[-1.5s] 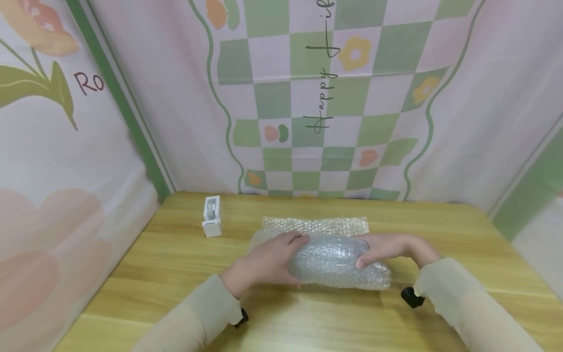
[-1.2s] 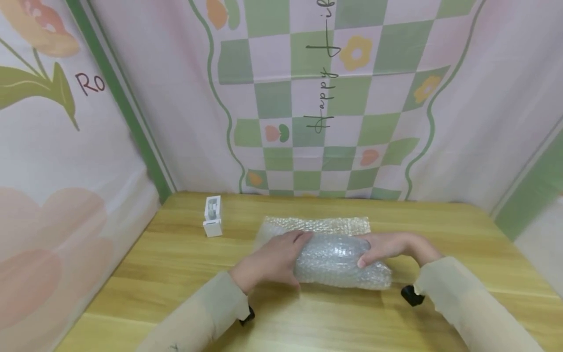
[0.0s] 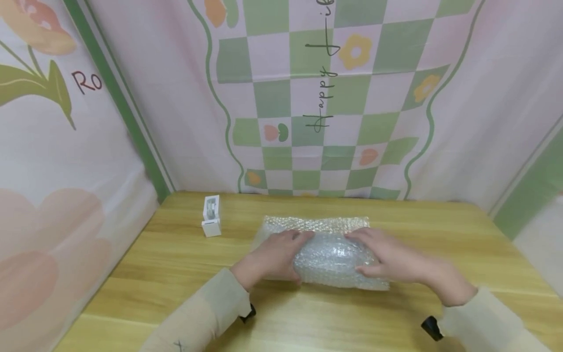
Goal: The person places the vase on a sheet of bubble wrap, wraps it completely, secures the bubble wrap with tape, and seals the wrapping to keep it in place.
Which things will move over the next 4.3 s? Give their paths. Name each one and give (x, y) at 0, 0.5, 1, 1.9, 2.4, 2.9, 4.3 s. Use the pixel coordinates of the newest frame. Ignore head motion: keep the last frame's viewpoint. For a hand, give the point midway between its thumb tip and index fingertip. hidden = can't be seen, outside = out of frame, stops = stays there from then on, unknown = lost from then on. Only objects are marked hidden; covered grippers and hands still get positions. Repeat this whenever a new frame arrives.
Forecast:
right hand: (361, 253) (362, 264) (361, 259) (362, 262) (363, 262) (366, 253) (364, 240)

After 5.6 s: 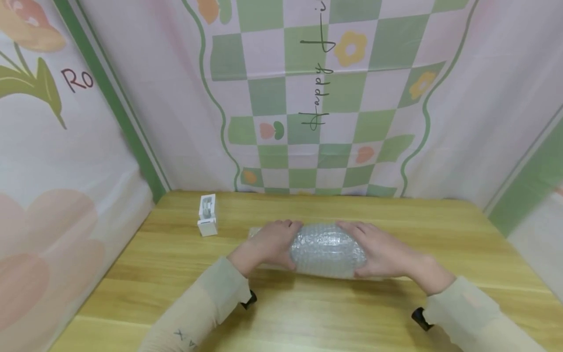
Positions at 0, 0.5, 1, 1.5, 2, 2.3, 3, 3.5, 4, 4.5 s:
right hand: (357, 247) (356, 249) (356, 247) (356, 244) (355, 239) (354, 236) (352, 235) (350, 237) (350, 241) (353, 246)

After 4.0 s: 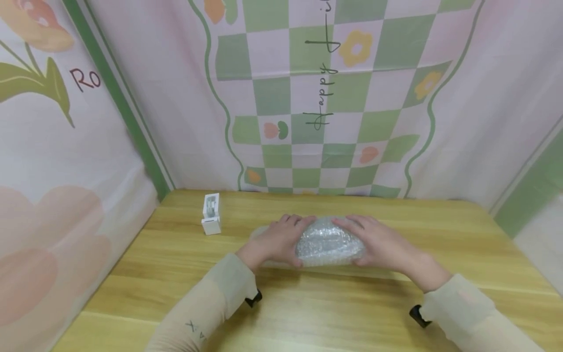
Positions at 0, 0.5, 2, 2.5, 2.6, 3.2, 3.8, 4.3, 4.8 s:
vase rolled in clear bubble wrap: (325, 242) (326, 249) (324, 246) (323, 247) (323, 247) (324, 248) (324, 256) stops

